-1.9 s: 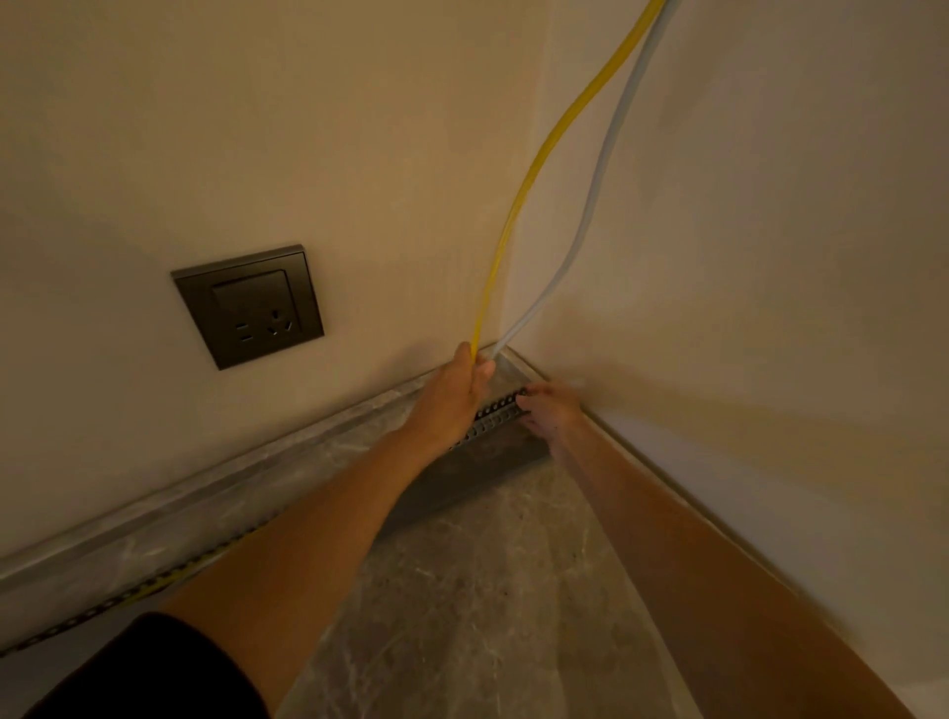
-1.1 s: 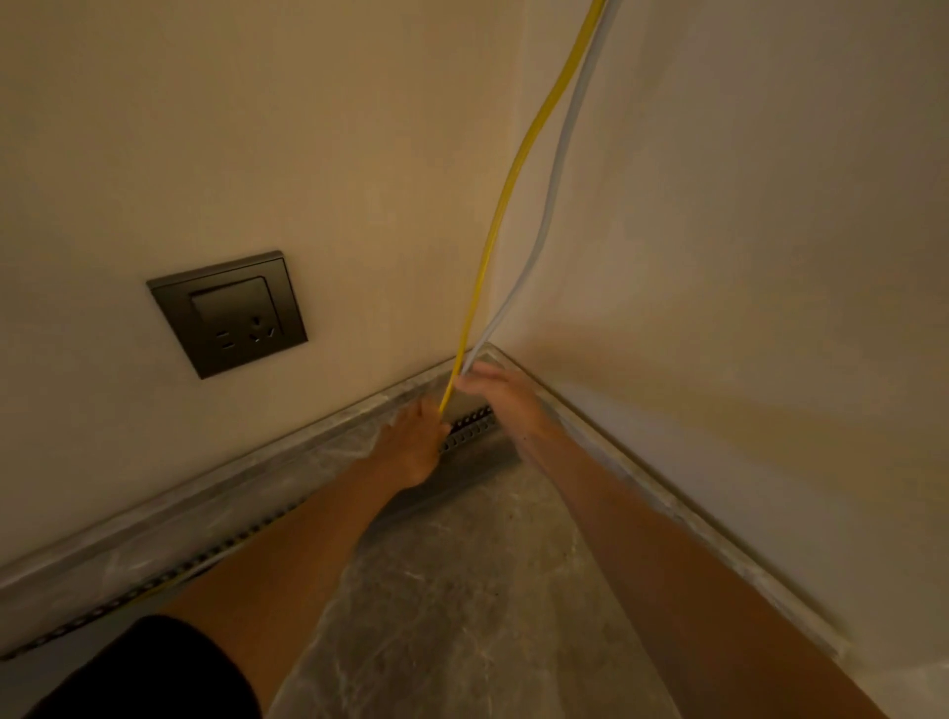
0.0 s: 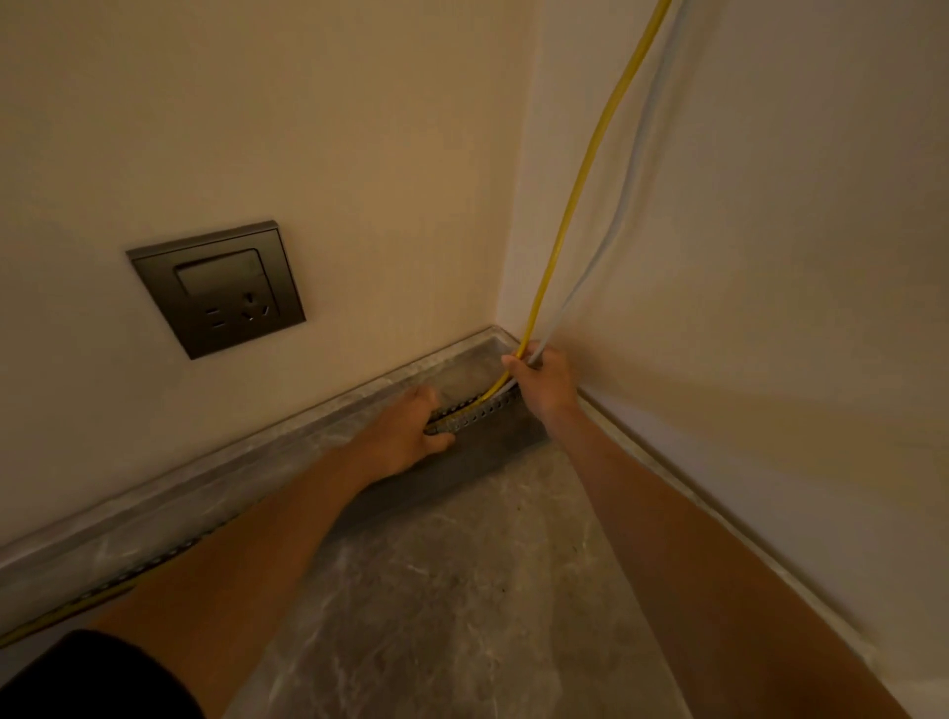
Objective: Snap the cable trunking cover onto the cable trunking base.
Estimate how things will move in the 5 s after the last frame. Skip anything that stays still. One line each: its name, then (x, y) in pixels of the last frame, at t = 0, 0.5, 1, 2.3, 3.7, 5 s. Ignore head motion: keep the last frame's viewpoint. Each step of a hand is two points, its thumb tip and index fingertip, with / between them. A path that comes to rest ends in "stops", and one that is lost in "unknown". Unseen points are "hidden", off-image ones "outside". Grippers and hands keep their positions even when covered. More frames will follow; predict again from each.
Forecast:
grey slotted trunking base: (222, 531) (456, 409) (451, 405) (295, 508) (449, 412) (399, 449)
grey trunking cover strip: (385, 498) (385, 498) (385, 498) (427, 511) (213, 495) (310, 430)
yellow and grey cable pair: (523, 356) (559, 340) (543, 347) (548, 369) (538, 356) (538, 356)
left hand: (457, 433)/(441, 414) (454, 424)/(434, 407) (447, 419)/(432, 408) (429, 456)/(438, 419) (432, 427)/(421, 409) (464, 353)/(458, 350)
right hand: (506, 355)/(516, 369) (538, 345)/(537, 346) (523, 348)/(519, 359) (556, 442)/(558, 395) (536, 392)/(539, 379) (508, 387)/(510, 383)

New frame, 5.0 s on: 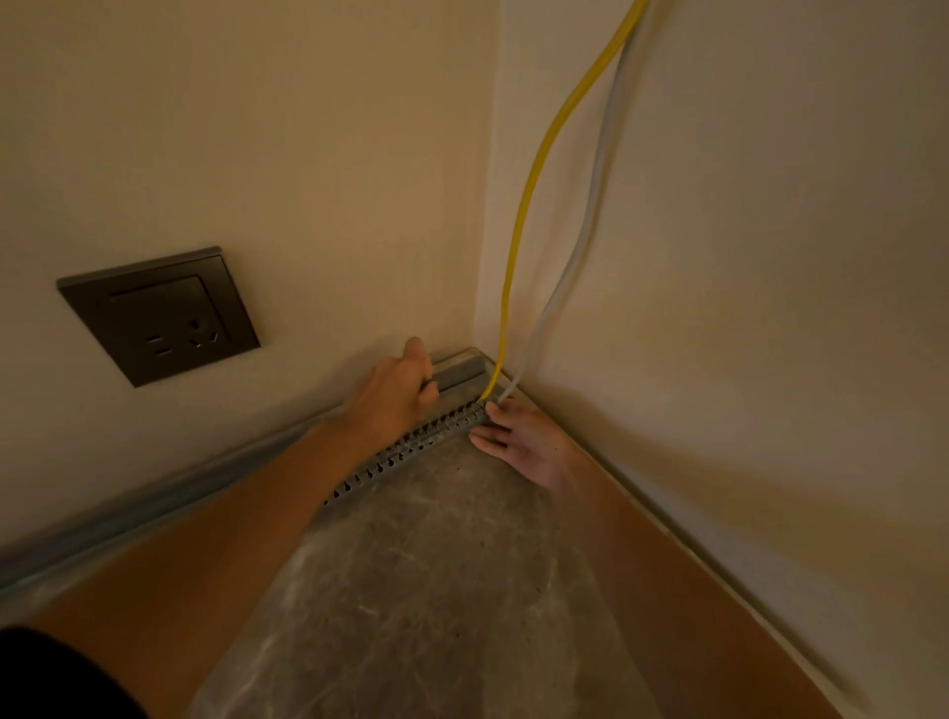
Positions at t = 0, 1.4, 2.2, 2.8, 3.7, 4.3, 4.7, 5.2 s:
grey slotted trunking base: (363, 477) (365, 474) (428, 440) (429, 440) (474, 423) (478, 418) (457, 422) (248, 530)
grey trunking cover strip: (245, 464) (453, 386) (251, 476) (270, 476) (279, 484) (288, 485) (265, 490) (285, 488)
left hand: (430, 379)/(424, 375) (454, 389)/(444, 389) (463, 400)/(448, 388) (475, 396)/(448, 411) (425, 497)/(438, 431) (430, 434)/(432, 419) (452, 425)/(441, 406) (416, 469)/(418, 422)
right hand: (480, 412)/(481, 409) (479, 410)/(485, 407) (479, 407)/(482, 402) (479, 405)/(479, 401) (478, 412)/(471, 399) (479, 414)/(475, 404) (481, 413)/(475, 402) (482, 393)/(480, 398)

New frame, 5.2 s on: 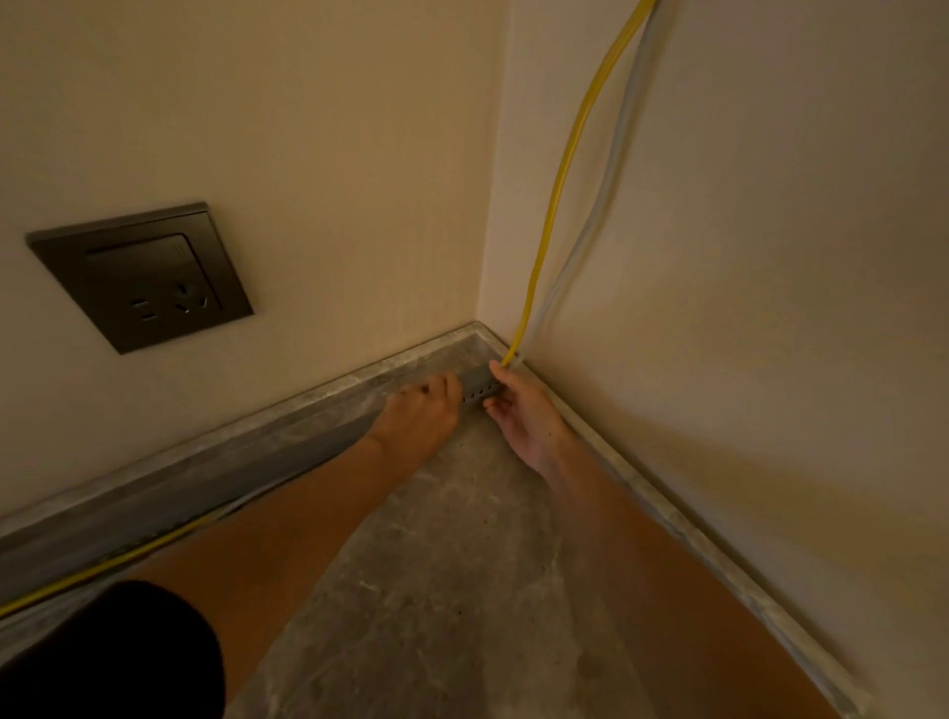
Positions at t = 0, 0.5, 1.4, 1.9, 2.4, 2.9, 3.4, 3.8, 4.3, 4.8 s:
grey slotted trunking base: (245, 504) (161, 526) (99, 571) (93, 567) (113, 559) outside (124, 552) outside outside outside
grey trunking cover strip: (282, 463) (219, 462) (99, 522) (99, 517) (119, 511) outside outside outside outside outside
left hand: (417, 445)/(419, 397) (368, 408)/(364, 375) (305, 448)/(293, 417) (300, 440)/(293, 415) (287, 445)/(296, 390) (214, 485)/(207, 454) (122, 555)/(108, 514) (130, 501)/(120, 461) (146, 559)/(124, 499) outside
right hand: (486, 368)/(485, 372) (482, 349)/(487, 362) (370, 430)/(366, 426) (335, 447)/(332, 437) (337, 439)/(334, 427) (321, 461)/(332, 439) (199, 527)/(205, 504) (214, 479)/(210, 474) (211, 465)/(219, 460) outside

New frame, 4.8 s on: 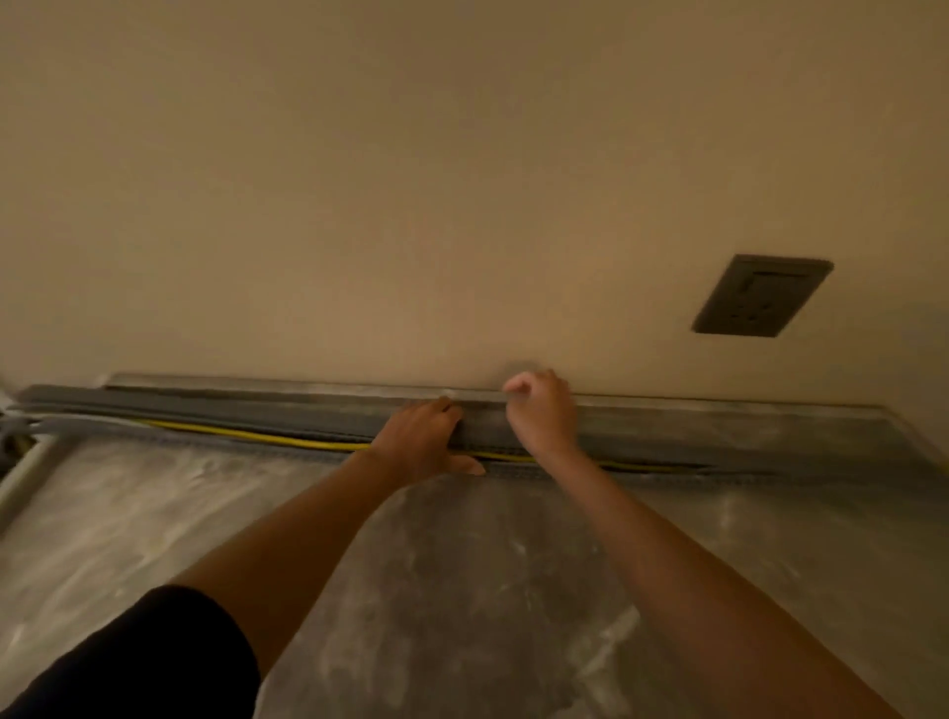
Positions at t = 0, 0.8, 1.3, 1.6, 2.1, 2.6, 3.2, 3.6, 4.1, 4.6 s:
grey slotted trunking base: (489, 465) (381, 434) (343, 437) (314, 443) (269, 431) (218, 433) (204, 425) (205, 425) (217, 429) (165, 417)
grey trunking cover strip: (482, 424) (385, 403) (329, 403) (247, 400) (257, 408) (201, 404) (179, 405) (84, 382) (101, 381) (75, 377)
left hand: (486, 463)/(464, 411) (372, 425)/(347, 389) (277, 425)/(236, 371) (224, 424)/(139, 384) (129, 397)/(111, 406) (35, 394)/(81, 395) (55, 393)/(78, 396) (11, 372)/(39, 389) (34, 370)/(39, 391) (21, 379)/(57, 378)
right hand: (523, 399)/(507, 387) (401, 433)/(411, 397) (360, 426)/(372, 400) (261, 415)/(280, 398) (179, 389)/(215, 395) (56, 383)/(103, 390) (80, 392)/(101, 381) (81, 393)/(114, 376) (87, 396)/(118, 375) (53, 391)/(83, 381)

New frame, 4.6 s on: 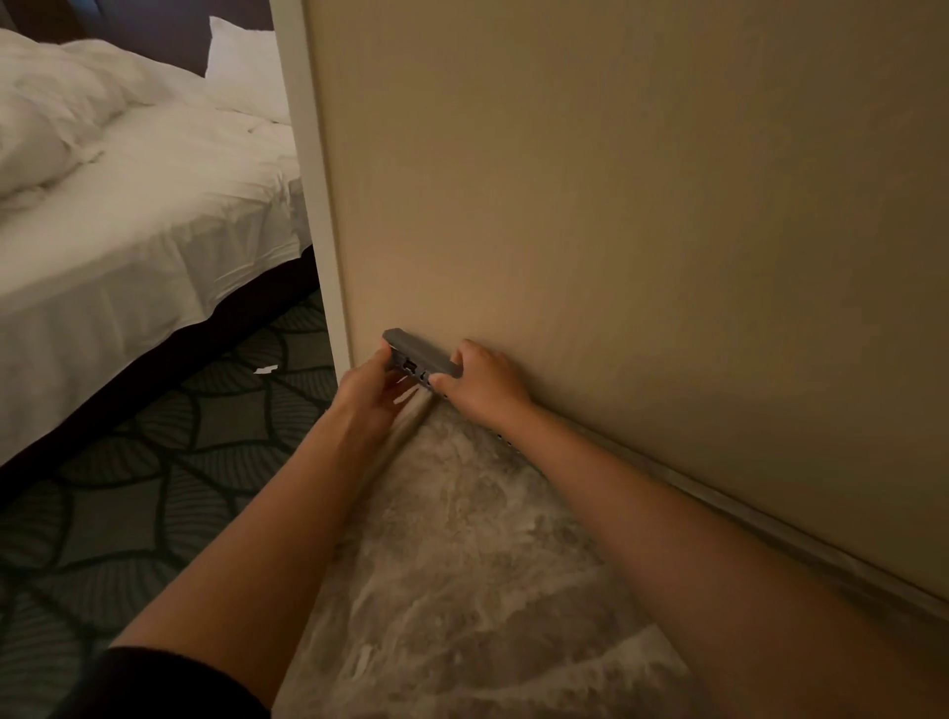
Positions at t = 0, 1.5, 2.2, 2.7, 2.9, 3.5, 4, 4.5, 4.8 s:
grey slotted trunking base: (497, 434) (498, 442) (396, 374) (400, 379) (417, 391) (427, 387) (458, 400) (493, 414) (569, 466)
grey trunking cover strip: (437, 360) (397, 351) (393, 350) (546, 433) (564, 449) (584, 437) (612, 457) (661, 486) (731, 537)
right hand: (428, 374)/(448, 370) (404, 363)/(405, 339) (403, 362)/(406, 342) (413, 377)/(398, 328) (446, 406)/(431, 343) (475, 422)/(459, 374) (502, 412)/(491, 389) (537, 427)/(510, 397) (590, 508)/(589, 448)

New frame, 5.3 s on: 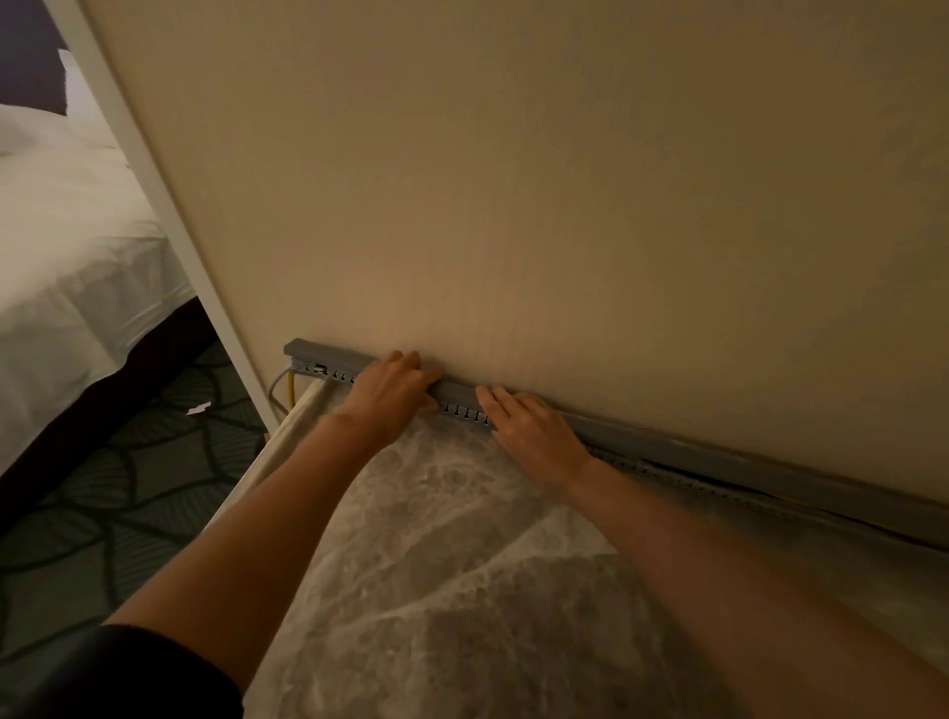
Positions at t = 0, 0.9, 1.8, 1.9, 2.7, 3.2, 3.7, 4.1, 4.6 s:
grey slotted trunking base: (623, 464) (376, 388) (393, 406) (398, 407) (404, 424) (305, 366) (305, 372) (301, 370) (446, 412)
grey trunking cover strip: (608, 439) (373, 365) (295, 346) (295, 345) (278, 350) (284, 342) (285, 348) (420, 392) (442, 397)
yellow and grey cable pair: (285, 381) (297, 367) (274, 375) (273, 374) (253, 374) (248, 370) (244, 368) stops
left hand: (435, 388)/(439, 361) (269, 377)/(266, 378) (287, 368)/(293, 353) (288, 363)/(292, 351) (275, 358)/(275, 353) (279, 354)/(281, 348) (270, 349)/(275, 351) (269, 352)/(283, 346) (275, 353)/(281, 345)
right hand: (511, 470)/(494, 412) (393, 397)/(395, 366) (306, 346)/(294, 330) (305, 346)/(290, 330) (291, 354)/(283, 335) (297, 345)/(293, 338) (295, 380)/(294, 340) (296, 370)/(292, 342) (320, 376)/(316, 357)

